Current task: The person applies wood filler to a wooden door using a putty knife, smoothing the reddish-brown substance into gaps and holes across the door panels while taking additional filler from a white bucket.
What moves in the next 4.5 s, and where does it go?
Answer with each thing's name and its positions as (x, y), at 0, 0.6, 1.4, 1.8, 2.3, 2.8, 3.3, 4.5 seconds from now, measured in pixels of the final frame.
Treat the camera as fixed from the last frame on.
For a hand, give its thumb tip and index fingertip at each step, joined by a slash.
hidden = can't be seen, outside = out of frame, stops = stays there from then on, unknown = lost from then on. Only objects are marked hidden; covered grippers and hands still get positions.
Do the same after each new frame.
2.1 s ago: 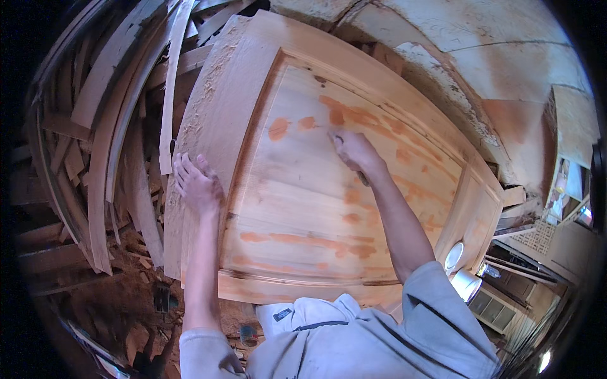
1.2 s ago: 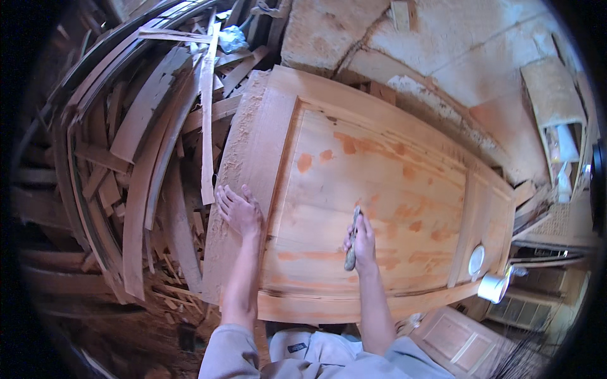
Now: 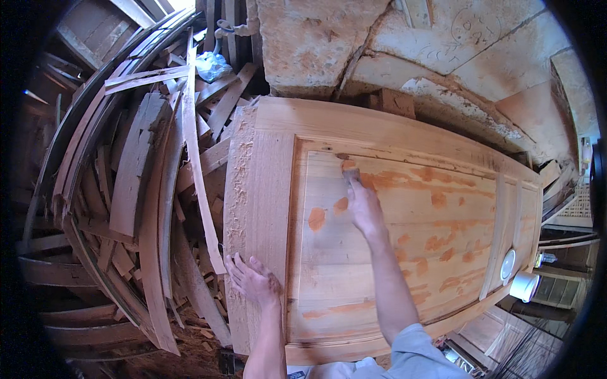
putty knife: (355, 185) (377, 174) (351, 172) (376, 177) (343, 171) (341, 172) (350, 172) (339, 181)
right hand: (349, 190)/(350, 183) (375, 177)/(373, 175) (349, 175)/(346, 166) (371, 180)/(369, 175) (336, 176)/(345, 161) (334, 179)/(342, 164) (346, 175)/(352, 161) (335, 183)/(332, 172)

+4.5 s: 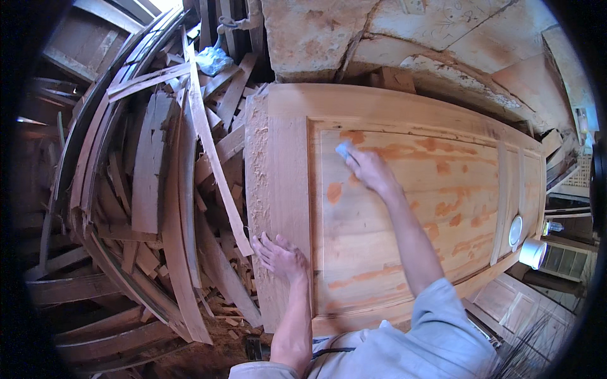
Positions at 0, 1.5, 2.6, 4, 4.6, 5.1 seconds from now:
right hand: (347, 159)/(344, 149) (346, 163)/(349, 150) (354, 154)/(359, 141) (356, 158)/(356, 147) (351, 166)/(353, 155) (359, 161)/(363, 151)

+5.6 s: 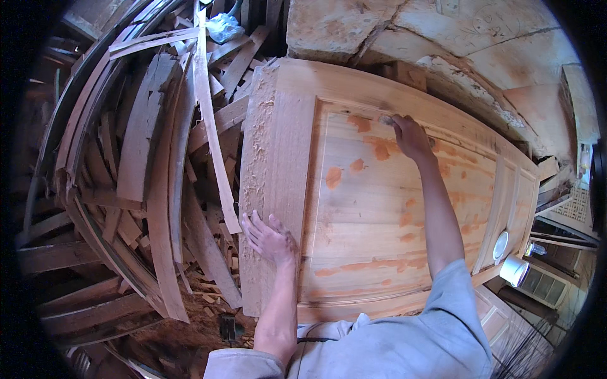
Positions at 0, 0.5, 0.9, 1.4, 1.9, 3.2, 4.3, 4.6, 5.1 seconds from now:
putty knife: (396, 124) (387, 120) (372, 118) (371, 110) (406, 99) (365, 146) (362, 136) (367, 137) (348, 130)
right hand: (395, 127)/(394, 119) (389, 123)/(383, 116) (374, 118)/(369, 112) (376, 111)/(373, 107) (404, 100)/(403, 100) (361, 152)/(362, 140) (361, 140)/(362, 129) (367, 138)/(364, 127) (350, 140)/(342, 128)

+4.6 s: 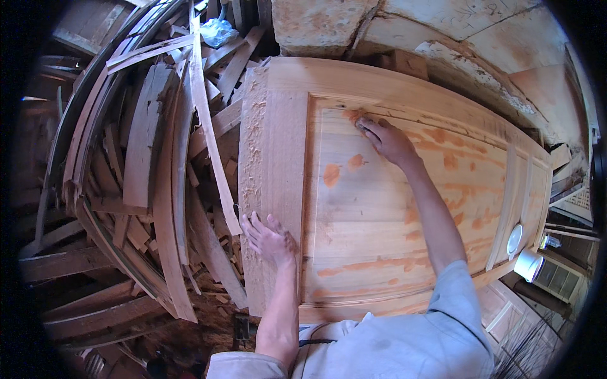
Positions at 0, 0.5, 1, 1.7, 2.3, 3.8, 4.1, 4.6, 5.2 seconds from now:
putty knife: (368, 131) (347, 125) (378, 175) (414, 306) (425, 278) (415, 215) (427, 260) (457, 297) (523, 295)
left hand: (269, 218)/(253, 215) (269, 217)/(254, 214) (267, 218)/(252, 214) (261, 207)/(248, 205) (327, 265)/(319, 255) (350, 308)/(343, 301) (338, 341)/(336, 339) (314, 315)/(321, 310) (381, 305)/(375, 301)
right hand: (368, 133)/(365, 121) (350, 135)/(341, 123) (374, 176)/(382, 167) (418, 304)/(416, 303) (421, 285)/(428, 273) (414, 224)/(416, 209) (424, 267)/(427, 255) (455, 298)/(458, 293) (523, 296)/(526, 292)

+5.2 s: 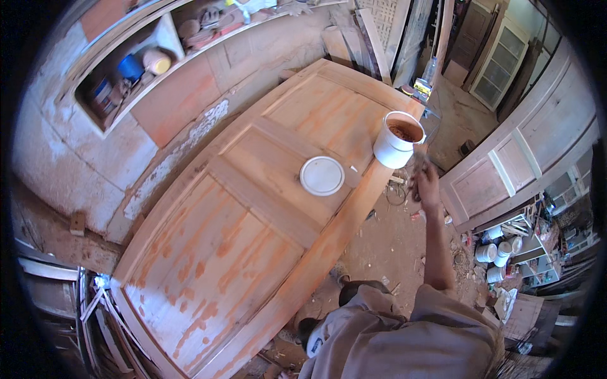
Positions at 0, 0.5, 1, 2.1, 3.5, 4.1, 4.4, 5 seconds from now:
putty knife: (418, 169) (413, 135) (417, 136) (363, 238) (365, 220) (416, 126) (419, 129) (413, 138)
left hand: (287, 354)/(289, 354) (305, 331)/(304, 331) (299, 330)/(299, 330) (309, 336)/(306, 336) (331, 337)/(331, 338) (320, 326)/(316, 327) (329, 316)/(326, 316) (317, 321)/(315, 322)
right hand: (419, 168)/(420, 159) (418, 145)/(416, 132) (419, 142)/(419, 134) (362, 238)/(362, 241) (363, 218)/(365, 216) (418, 134)/(415, 126) (425, 137)/(420, 126) (420, 149)/(419, 137)

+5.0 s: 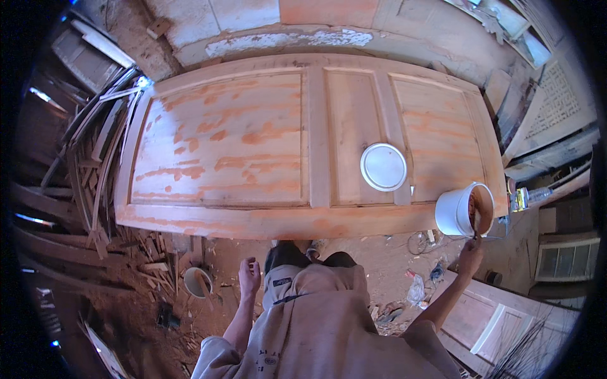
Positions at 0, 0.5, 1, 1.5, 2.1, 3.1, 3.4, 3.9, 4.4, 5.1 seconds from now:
putty knife: (476, 227) (451, 251) (432, 250) (451, 217) (490, 223) (475, 200) (478, 210) (469, 199) (469, 198) (492, 223)
round white bucket lid: (383, 167) (383, 167) (383, 167) (383, 167) (378, 166) (313, 179) (255, 216) (250, 230) (259, 227) (255, 226)
left hand: (256, 262)/(254, 261) (250, 259)/(248, 256) (238, 260)/(237, 256) (270, 259)/(268, 254) (362, 182)/(356, 180) (282, 200)/(275, 193) (237, 239)/(239, 237) (235, 249)/(235, 245) (245, 249)/(245, 247) (243, 249)/(238, 249)
right hand: (471, 242)/(481, 232) (443, 252)/(454, 250) (429, 247)/(435, 244) (448, 210)/(450, 207) (493, 236)/(496, 227) (476, 203)/(475, 200) (479, 214)/(478, 210) (470, 202)/(471, 200) (470, 200)/(471, 198) (499, 230)/(493, 227)

